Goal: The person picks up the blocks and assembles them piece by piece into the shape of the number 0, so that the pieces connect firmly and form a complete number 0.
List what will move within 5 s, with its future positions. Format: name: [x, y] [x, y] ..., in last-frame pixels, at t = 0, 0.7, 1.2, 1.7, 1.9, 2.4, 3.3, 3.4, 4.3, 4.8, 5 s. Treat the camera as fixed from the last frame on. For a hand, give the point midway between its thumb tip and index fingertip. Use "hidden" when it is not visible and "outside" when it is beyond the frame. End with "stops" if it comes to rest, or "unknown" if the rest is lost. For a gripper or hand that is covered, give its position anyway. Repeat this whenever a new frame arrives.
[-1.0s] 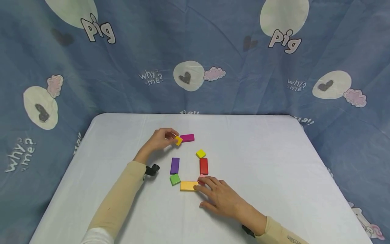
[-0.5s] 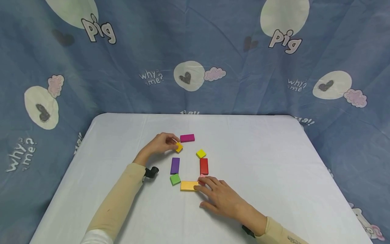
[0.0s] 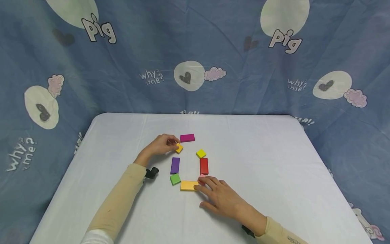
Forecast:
magenta rectangular block: [188, 138] [188, 138] [188, 138] [188, 138] [188, 138] [188, 138] [187, 138] [187, 138] [190, 142] [191, 146] [191, 146]
left hand: [174, 146] [174, 149] [174, 151] [175, 150] [174, 142] [178, 136] [179, 138] [179, 138] [180, 140] [181, 143] [182, 143]

